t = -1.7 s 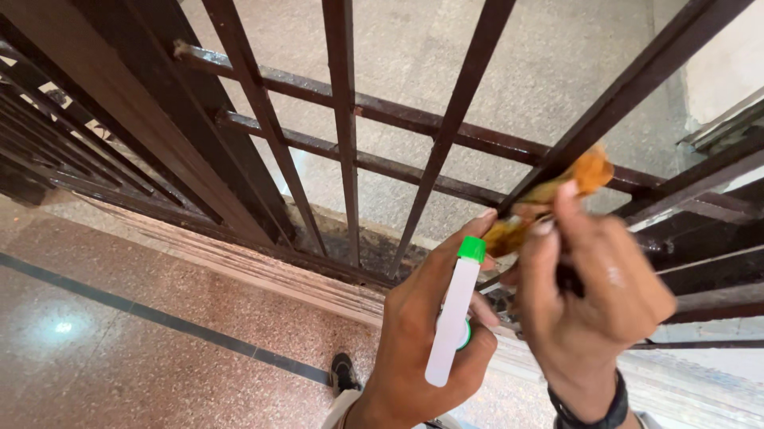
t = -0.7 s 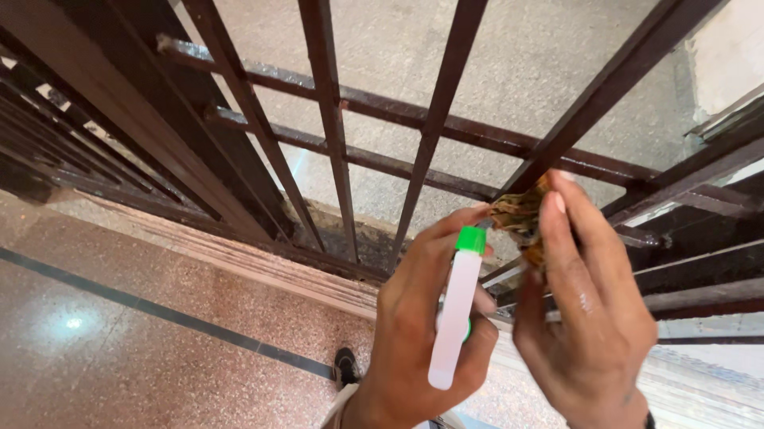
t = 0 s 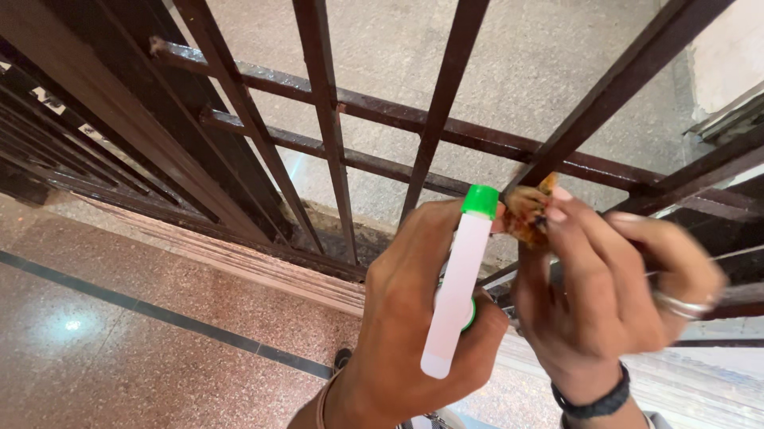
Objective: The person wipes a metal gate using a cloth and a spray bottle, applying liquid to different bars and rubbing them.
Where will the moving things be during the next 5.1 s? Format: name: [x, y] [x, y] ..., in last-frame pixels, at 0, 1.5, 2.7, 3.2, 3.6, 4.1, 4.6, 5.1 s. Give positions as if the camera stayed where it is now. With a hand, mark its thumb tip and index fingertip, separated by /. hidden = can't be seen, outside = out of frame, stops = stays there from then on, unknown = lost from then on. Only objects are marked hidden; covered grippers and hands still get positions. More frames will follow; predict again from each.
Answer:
orange patterned cloth: [528, 211] [539, 204] [540, 202] [574, 209] [565, 200] [559, 200] [559, 212] [547, 222]
left hand: [477, 292]/[486, 208] [473, 295]/[490, 205] [469, 301]/[490, 215] [476, 306]/[496, 219] [479, 305]/[503, 219] [475, 297]/[502, 215] [478, 298]/[497, 224] [474, 304]/[490, 222]
right hand: [539, 222]/[558, 220] [540, 220]/[547, 205] [546, 230]/[547, 221] [547, 251]/[554, 234] [536, 238]/[541, 220] [550, 234]/[561, 246] [553, 250]/[561, 269] [550, 250]/[557, 272]

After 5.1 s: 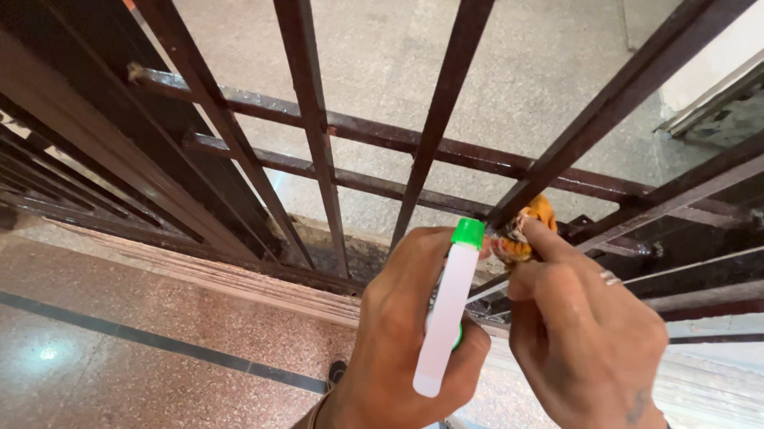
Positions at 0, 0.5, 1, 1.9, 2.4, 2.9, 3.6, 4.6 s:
orange patterned cloth: [525, 231] [541, 238] [543, 240] [539, 232] [546, 229] [572, 225] [555, 237] [535, 243]
left hand: [459, 320]/[468, 239] [463, 317]/[474, 229] [466, 325]/[477, 248] [460, 328]/[472, 263] [463, 326]/[473, 250] [461, 322]/[469, 257] [460, 326]/[466, 259] [453, 318]/[453, 251]
right hand: [530, 259]/[539, 281] [542, 273]/[552, 311] [532, 276]/[545, 300] [526, 273]/[537, 280] [535, 273]/[539, 280] [535, 261]/[544, 280] [541, 284]/[545, 300] [530, 273]/[536, 295]

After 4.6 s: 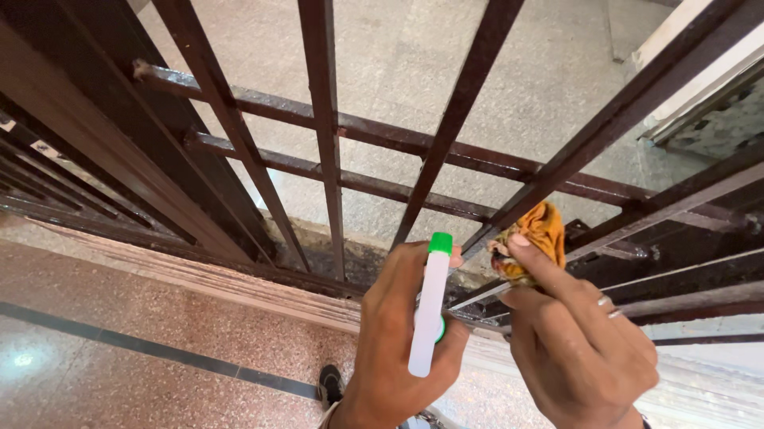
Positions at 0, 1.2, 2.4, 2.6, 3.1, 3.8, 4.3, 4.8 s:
white spray bottle with green nozzle: [429, 310] [414, 312] [403, 314] [399, 310] [406, 317] [411, 322] [405, 324] [395, 323]
orange patterned cloth: [529, 242] [529, 225] [476, 245] [510, 234] [483, 243] [474, 267] [491, 234] [493, 219]
left hand: [449, 316]/[450, 249] [435, 323]/[433, 251] [427, 316]/[423, 245] [421, 320]/[420, 249] [422, 318]/[422, 244] [426, 324]/[432, 251] [419, 322]/[432, 253] [413, 326]/[421, 251]
right hand: [524, 271]/[530, 293] [514, 269]/[515, 285] [480, 269]/[488, 248] [505, 263]/[516, 237] [479, 275]/[496, 251] [468, 287]/[484, 264] [478, 262]/[499, 232] [480, 221]/[490, 194]

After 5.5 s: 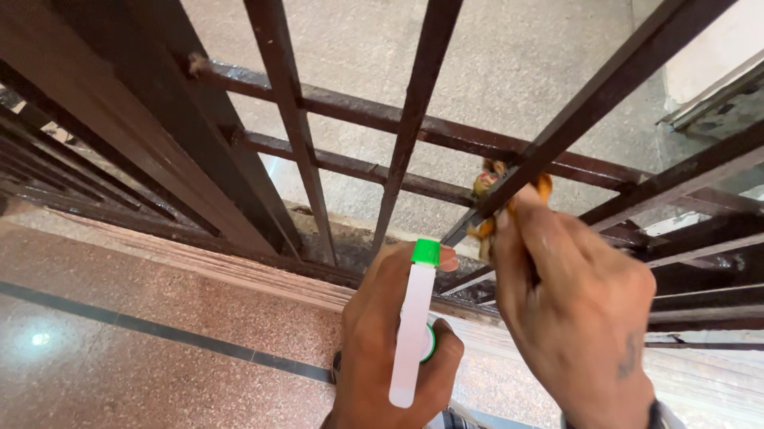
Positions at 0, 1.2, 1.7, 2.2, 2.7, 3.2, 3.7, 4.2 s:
orange patterned cloth: [507, 200] [516, 204] [523, 198] [520, 204] [517, 209] [499, 217] [506, 195] [507, 201]
right hand: [511, 220]/[519, 206] [502, 224]/[511, 200] [506, 212]/[513, 196] [508, 223]/[515, 199] [506, 220]/[513, 193] [495, 238]/[499, 208] [491, 224]/[496, 190] [494, 230]/[497, 195]

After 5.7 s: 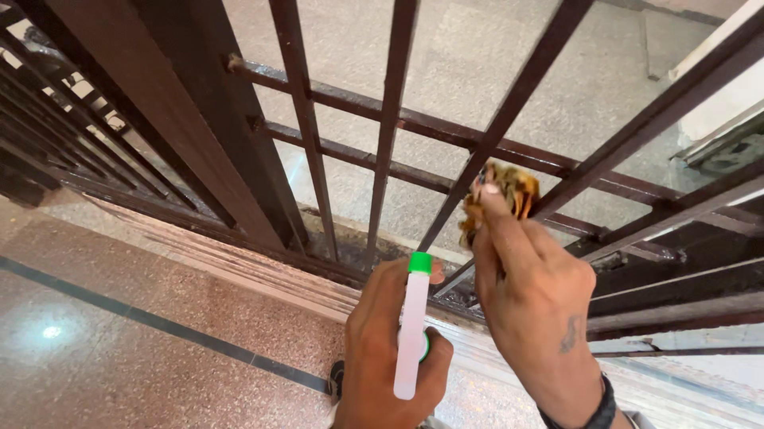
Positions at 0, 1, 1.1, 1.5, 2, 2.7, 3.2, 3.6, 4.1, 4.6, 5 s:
white spray bottle with green nozzle: [412, 330] [402, 316] [402, 311] [398, 302] [408, 305] [408, 304] [419, 297] [431, 301] [421, 291] [407, 287] [400, 284]
orange patterned cloth: [500, 198] [482, 194] [484, 199] [507, 219] [506, 217] [520, 224] [528, 235] [521, 226] [495, 242] [559, 265] [564, 260]
left hand: [425, 336]/[432, 267] [417, 324]/[428, 255] [416, 323]/[429, 254] [421, 311]/[428, 247] [426, 315]/[435, 249] [424, 315]/[434, 251] [433, 313]/[440, 252] [439, 306]/[445, 242] [433, 301]/[436, 232] [425, 302]/[426, 233] [417, 299]/[422, 234]
right hand: [481, 229]/[489, 194] [465, 208]/[469, 180] [467, 218]/[470, 189] [488, 237]/[493, 204] [502, 224]/[507, 199] [511, 238]/[516, 210] [521, 254]/[524, 229] [520, 246]/[529, 218] [505, 259]/[510, 227] [561, 292]/[564, 265] [540, 301]/[537, 269]

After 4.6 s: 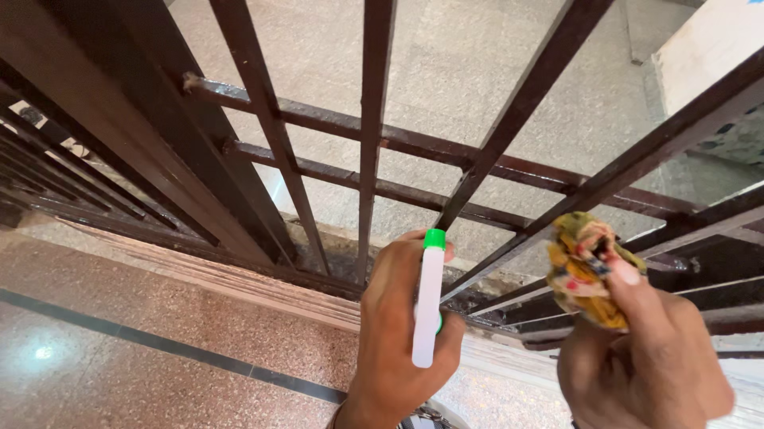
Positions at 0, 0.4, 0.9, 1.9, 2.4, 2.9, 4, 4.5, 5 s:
white spray bottle with green nozzle: [427, 303] [421, 300] [418, 301] [410, 298] [433, 301] [497, 345] [449, 280] [466, 285] [457, 292]
orange patterned cloth: [591, 269] [591, 261] [555, 252] [529, 261] [527, 259] [542, 269] [516, 262] [502, 277] [501, 294]
left hand: [448, 317]/[445, 243] [439, 315]/[441, 245] [436, 313]/[440, 247] [431, 309]/[432, 244] [447, 305]/[433, 242] [505, 306]/[492, 259] [464, 290]/[492, 219] [485, 292]/[494, 219] [492, 310]/[506, 232]
right hand: [593, 297]/[598, 271] [567, 306]/[562, 272] [531, 282]/[554, 270] [510, 291]/[533, 276] [499, 286]/[548, 265] [502, 283]/[557, 248] [501, 275]/[529, 247] [482, 298]/[491, 283] [488, 311]/[496, 290]

